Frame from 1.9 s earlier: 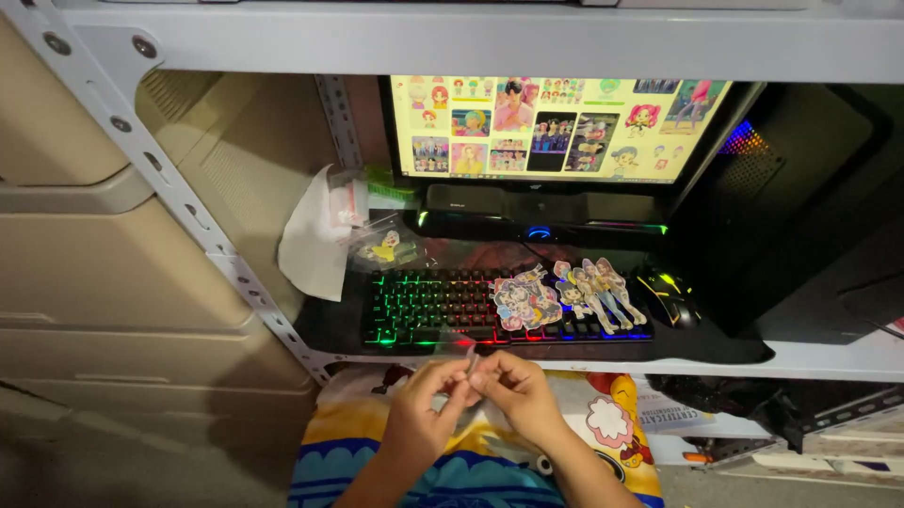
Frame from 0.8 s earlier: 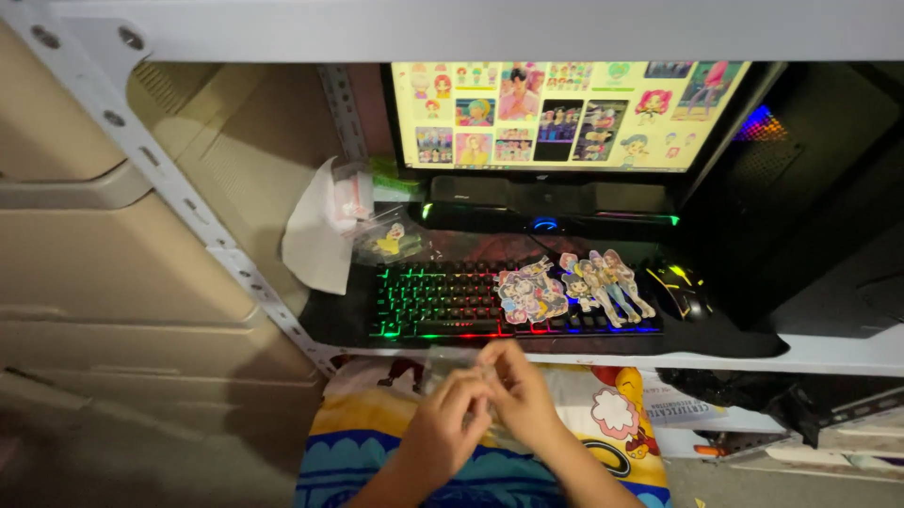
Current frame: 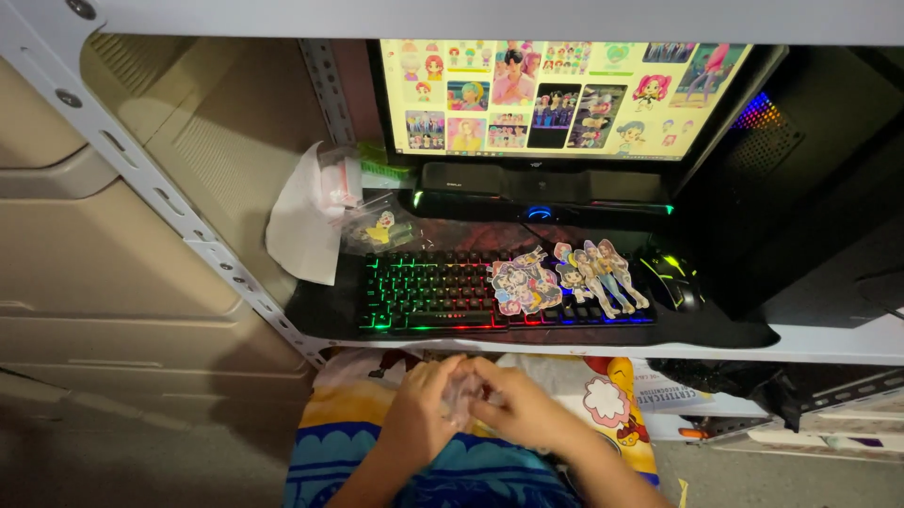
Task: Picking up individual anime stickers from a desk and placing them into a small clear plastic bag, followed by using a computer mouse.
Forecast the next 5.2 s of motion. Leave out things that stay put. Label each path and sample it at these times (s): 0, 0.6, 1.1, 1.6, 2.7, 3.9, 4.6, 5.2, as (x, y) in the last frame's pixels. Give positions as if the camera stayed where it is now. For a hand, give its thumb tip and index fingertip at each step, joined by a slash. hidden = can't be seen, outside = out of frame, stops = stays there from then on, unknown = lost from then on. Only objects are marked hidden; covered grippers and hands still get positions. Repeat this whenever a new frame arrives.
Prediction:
small clear plastic bag: (460, 395) (454, 414) (454, 412) stops
bunch of small anime stickers: (524, 284) (524, 284) (524, 284) (524, 284) (516, 278) (499, 280) stops
left hand: (461, 414)/(461, 358) (474, 426)/(461, 387) stops
right hand: (470, 406)/(453, 380) (556, 249)/(551, 235) (555, 231)/(557, 223) (520, 280)/(511, 253) (542, 306)/(535, 266) (520, 258)/(519, 243) (538, 261)/(534, 237) (547, 254)/(536, 227)

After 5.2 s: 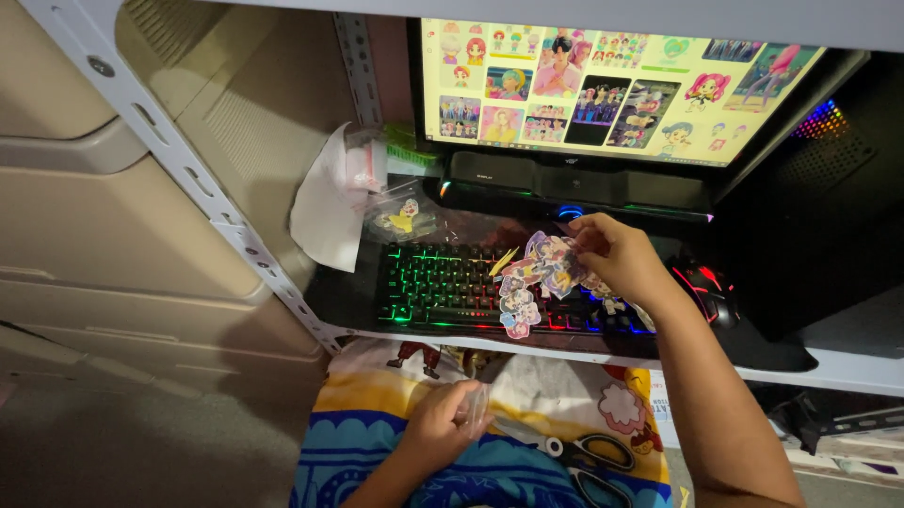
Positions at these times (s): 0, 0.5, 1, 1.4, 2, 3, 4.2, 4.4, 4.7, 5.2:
small clear plastic bag: (475, 408) (474, 408) (473, 410) (475, 407) (475, 411) (488, 420) (520, 386) (514, 383) (525, 398) (525, 398)
pink-haired chibi sticker: hidden hidden (563, 219) (611, 231) (557, 290) stops
left hand: (491, 419)/(482, 385) (489, 418)/(480, 386) (491, 417)/(482, 388) (490, 417)/(482, 390) (489, 419)/(480, 392) (501, 445)/(490, 402) (534, 229)/(515, 231) (553, 234)/(526, 237) (604, 286)/(589, 260) (603, 294)/(584, 273)
right hand: (582, 259)/(573, 230) (574, 241)/(572, 236) (585, 216)/(593, 216) (632, 220)/(643, 216) (579, 248)/(577, 247) (678, 270)/(684, 259) (534, 368)/(535, 361) (538, 379)/(533, 373) (621, 318)/(630, 314) (627, 302)/(642, 299)

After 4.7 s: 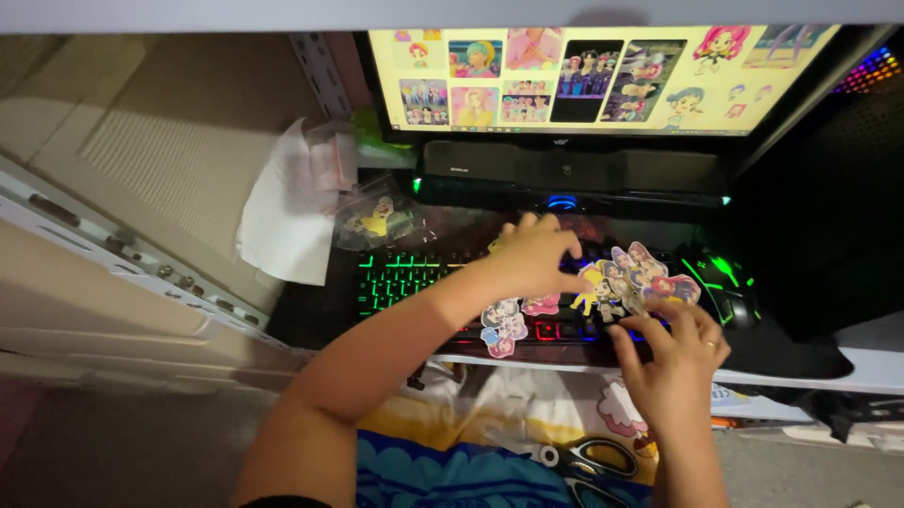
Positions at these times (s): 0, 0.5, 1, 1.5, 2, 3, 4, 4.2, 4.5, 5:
bunch of small anime stickers: (508, 322) (508, 322) (508, 322) (508, 322) (508, 322) (507, 310) (533, 375) (536, 377) (528, 383) (585, 391)
left hand: (593, 292)/(578, 259) (595, 298)/(575, 273) (583, 298)/(581, 274) (588, 282)/(585, 261) (565, 265)/(563, 242) (508, 319)/(499, 280) (515, 376)/(519, 327) (509, 374)/(522, 327) (514, 363)/(526, 331) (515, 367)/(525, 279)
right hand: (614, 329)/(624, 323) (621, 309)/(639, 304) (603, 276)/(611, 258) (613, 265)/(627, 267) (604, 272)/(621, 266) (578, 304)/(592, 280) (557, 324)/(540, 318) (556, 328)/(538, 317) (545, 333)/(517, 321) (615, 348)/(587, 342)

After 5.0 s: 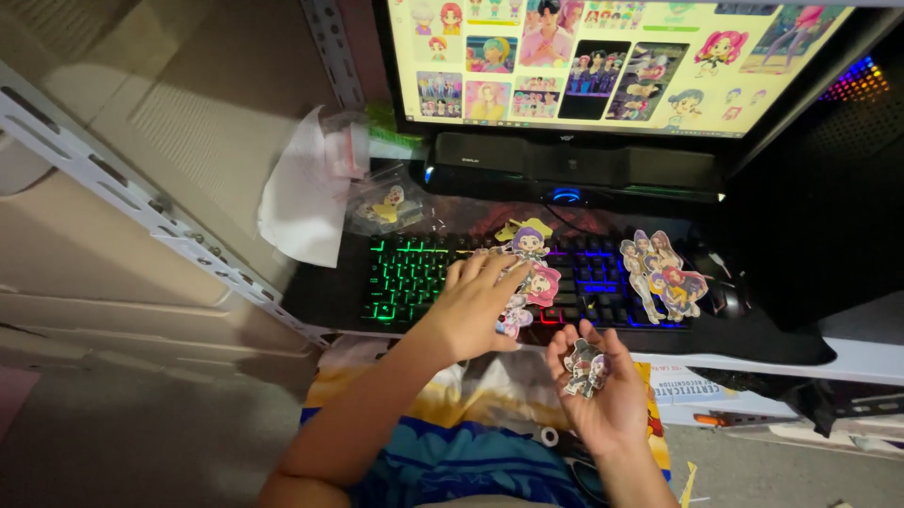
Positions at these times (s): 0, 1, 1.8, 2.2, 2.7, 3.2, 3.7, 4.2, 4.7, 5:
bunch of small anime stickers: (583, 370) (626, 393) (583, 402) (555, 400) (560, 383) (560, 387) (552, 381) (546, 376) stops
left hand: (516, 348)/(528, 264) (531, 411)/(535, 366) (513, 376)/(512, 385) (535, 385)/(555, 377) (556, 415)/(563, 364) (517, 322)/(520, 283) (517, 319)/(526, 296) (534, 360)/(552, 349) (543, 297)/(535, 251) (541, 303)/(533, 273)
right hand: (611, 331)/(585, 326) (644, 355)/(629, 358) (588, 365)/(575, 368) (574, 351)/(536, 360) (578, 340)/(518, 342) (593, 342)/(542, 340) (581, 338)/(527, 335) (574, 328)/(530, 330) stops

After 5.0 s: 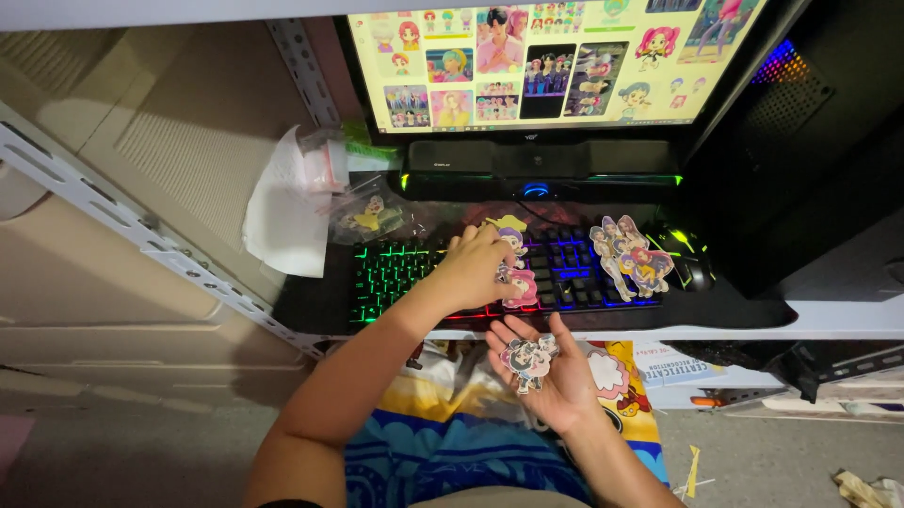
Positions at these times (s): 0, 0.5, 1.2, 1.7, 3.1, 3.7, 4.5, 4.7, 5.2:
small clear plastic bag: (487, 395) (487, 395) (487, 395) (487, 395) (487, 395) (487, 395) (482, 387) (482, 380) (481, 373)
bunch of small anime stickers: (530, 361) (530, 359) (524, 362) (526, 360) (521, 364) (522, 364) (528, 384) stops
pink-haired chibi sticker: (518, 288) (535, 305) (529, 352) (536, 354) hidden hidden hidden hidden hidden
purple-haired chibi sticker: (510, 243) (510, 243) (507, 248) (541, 318) (522, 355) (522, 356) hidden hidden hidden
square K-pop logo sticker: hidden hidden hidden hidden (488, 275) (501, 284) (521, 372) stops
left hand: (519, 294)/(510, 266) (530, 290)/(526, 290) (510, 244)/(518, 219) (542, 309)/(552, 285) (492, 288)/(487, 261) (498, 283)/(511, 273) (509, 250)/(522, 246) (496, 222)/(491, 224) (480, 209)/(503, 202)
right hand: (553, 314)/(509, 318) (558, 310)/(507, 314) (564, 314)/(506, 315) (562, 309)/(509, 312) (545, 318)/(499, 322) (551, 315)/(493, 323) (550, 332)/(495, 348) (541, 340)/(495, 354) (538, 336)/(496, 349)

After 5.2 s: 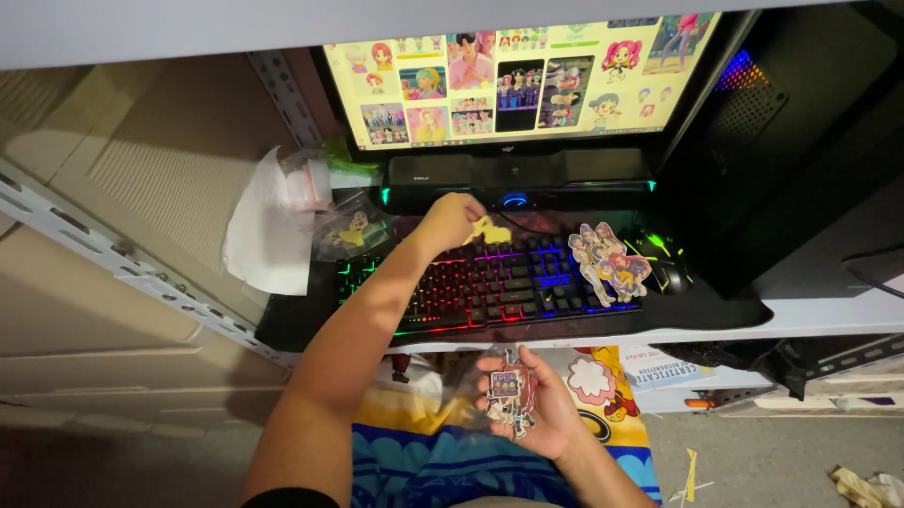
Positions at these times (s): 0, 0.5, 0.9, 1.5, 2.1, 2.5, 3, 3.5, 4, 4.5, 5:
small clear plastic bag: (463, 389) (465, 389) (465, 391) hidden hidden hidden (484, 416) (497, 419) (500, 402) (503, 408) (503, 415)
bunch of small anime stickers: (510, 394) (512, 394) (512, 394) (523, 385) (499, 400) (494, 398) (519, 340) (555, 382) (544, 373) stops
left hand: (461, 224)/(484, 217) (468, 205)/(482, 197) (499, 228)/(485, 237) (511, 382)/(520, 365) (508, 414)/(496, 332) (508, 393)/(517, 352) (504, 339)/(498, 293) (505, 419)/(506, 421) (504, 403)/(489, 399) (507, 404)/(497, 406) (507, 409)/(503, 407)
right hand: (521, 349)/(480, 364) (521, 350)/(482, 364) (522, 350)/(483, 365) (543, 331)/(500, 348) (535, 346)/(468, 375) (506, 360)/(475, 368) (520, 343)/(517, 331) (549, 384)/(551, 385) (539, 373)/(550, 371) (532, 374)/(552, 372) (531, 366)/(550, 368)

